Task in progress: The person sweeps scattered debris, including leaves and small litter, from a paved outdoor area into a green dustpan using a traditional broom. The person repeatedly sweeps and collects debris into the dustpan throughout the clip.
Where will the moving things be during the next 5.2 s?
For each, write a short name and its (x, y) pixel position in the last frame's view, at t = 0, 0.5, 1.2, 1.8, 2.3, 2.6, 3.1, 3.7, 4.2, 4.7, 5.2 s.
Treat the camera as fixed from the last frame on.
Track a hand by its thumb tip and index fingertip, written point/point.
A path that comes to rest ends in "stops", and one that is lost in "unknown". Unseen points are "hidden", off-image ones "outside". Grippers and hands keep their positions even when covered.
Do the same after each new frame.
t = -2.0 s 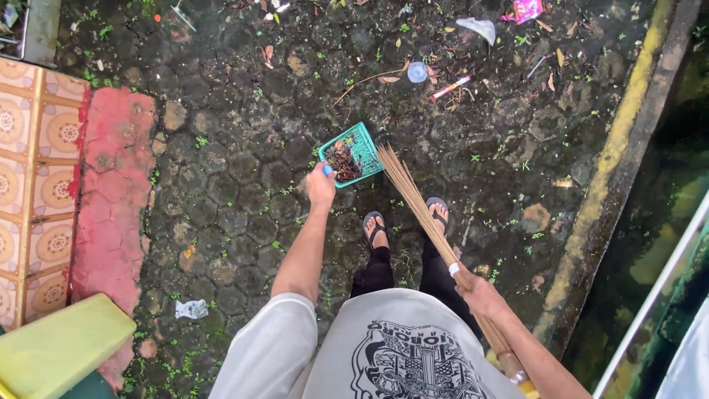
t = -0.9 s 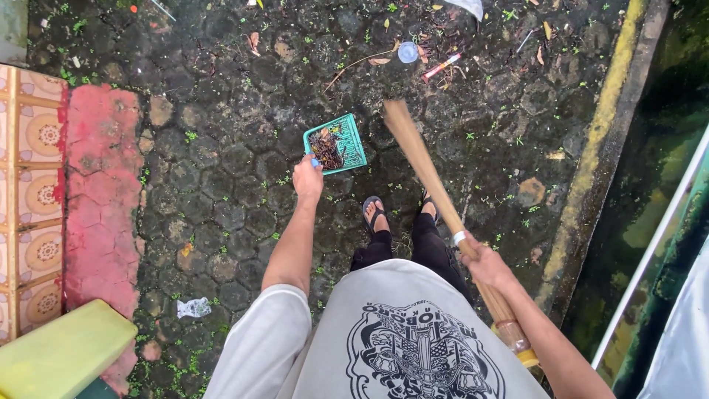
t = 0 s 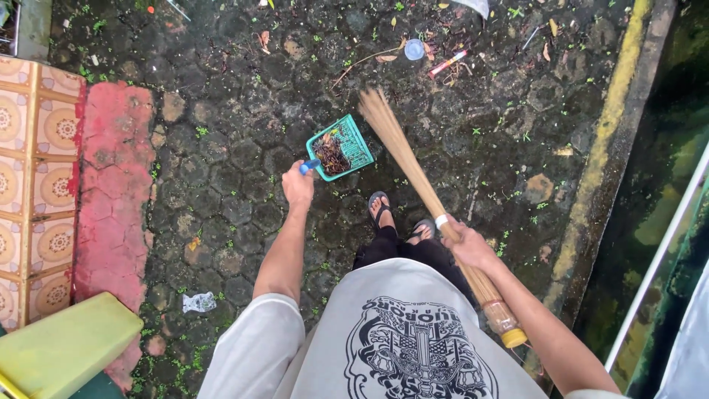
green dustpan with blue handle: (339, 150) (338, 168) (326, 106) (318, 98) (303, 103) (308, 105) (294, 124) (292, 124) (286, 125) (293, 134) (282, 93)
stick broom with yellow end cap: (440, 217) (452, 225) (410, 184) (426, 166) (383, 199) (420, 180) (389, 202) (407, 186) (377, 203) (407, 175) (395, 146)
left hand: (308, 171)/(302, 163) (298, 175)/(287, 167) (306, 115)/(298, 104) (286, 114)/(282, 104) (294, 123)/(288, 112) (274, 123)/(270, 114) (274, 144)/(270, 134) (272, 137)/(269, 127) (259, 146)/(254, 138) (249, 128)/(244, 121) (234, 91)/(229, 82)
right hand: (443, 241)/(447, 216) (451, 246)/(455, 223) (402, 205)/(411, 188) (419, 194)/(429, 176) (384, 217)/(391, 202) (416, 206)/(427, 186) (383, 223)/(392, 211) (401, 212)/(411, 190) (373, 226)/(381, 203) (404, 198)/(412, 177) (395, 166)/(400, 147)

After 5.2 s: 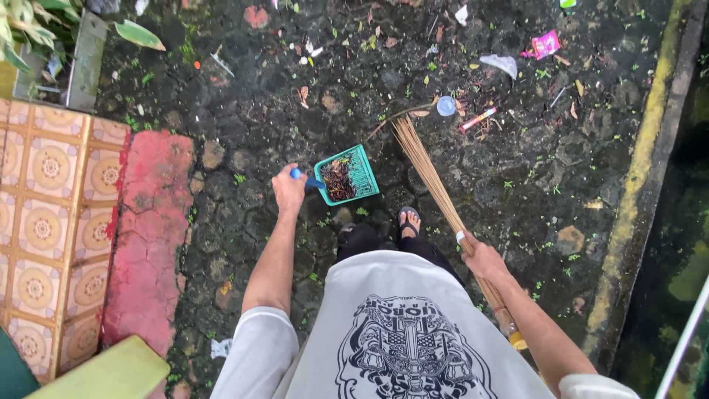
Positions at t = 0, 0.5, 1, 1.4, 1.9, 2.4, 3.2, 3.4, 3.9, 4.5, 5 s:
green dustpan with blue handle: (346, 176) (304, 152) (298, 151) (298, 150) (285, 153) (281, 162) (278, 169) (276, 186) (289, 215) (279, 212) (266, 208)
stick broom with yellow end cap: (460, 234) (403, 238) (359, 258) (379, 260) (330, 267) (360, 263) (363, 268) (380, 285) (337, 334) (328, 326) (306, 331)
left hand: (303, 176)/(297, 166) (271, 159)/(272, 149) (269, 157)/(270, 146) (264, 158)/(265, 149) (266, 172)/(267, 164) (250, 172)/(250, 164) (244, 181)/(244, 172) (238, 195)/(238, 185) (266, 224)/(266, 215) (263, 228)/(263, 217) (232, 221)/(233, 212)
right hand: (462, 255)/(463, 233) (400, 261)/(409, 242) (354, 279)/(362, 259) (369, 283)/(383, 264) (322, 284)/(336, 266) (346, 286)/(363, 269) (348, 291)/(365, 271) (366, 306)/(384, 287) (330, 359)/(341, 334) (315, 352)/(327, 338) (295, 356)/(313, 333)

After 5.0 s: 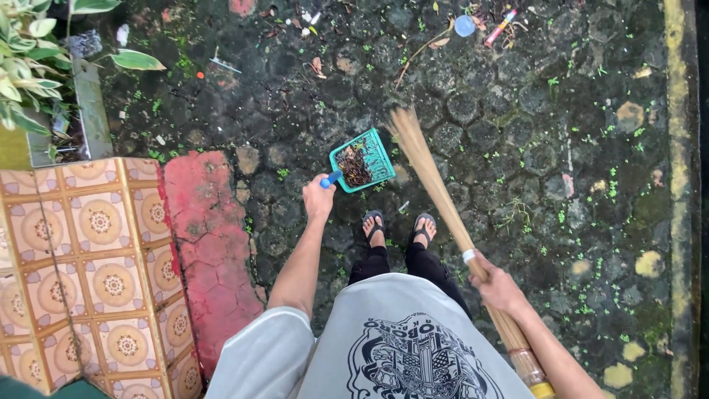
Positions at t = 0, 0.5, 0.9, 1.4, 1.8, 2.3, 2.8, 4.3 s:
green dustpan with blue handle: (360, 161) (327, 152) (290, 123) (280, 119) (269, 134) (247, 151) (187, 191) (133, 210)
stick broom with yellow end cap: (468, 253) (434, 194) (419, 150) (388, 163) (387, 160) (343, 180) (261, 154) (215, 142)
left hand: (331, 186)/(327, 177) (290, 172)/(282, 164) (280, 143)/(274, 138) (269, 141)/(263, 135) (244, 167)/(239, 162) (229, 184)/(223, 182) (167, 241)/(159, 242) (114, 241)/(111, 243)
right hand: (471, 278)/(473, 254) (442, 219)/(441, 196) (421, 173)/(425, 169) (389, 192)/(391, 170) (389, 181)/(394, 163) (351, 200)/(349, 180) (273, 169)/(267, 149) (227, 155)/(222, 140)

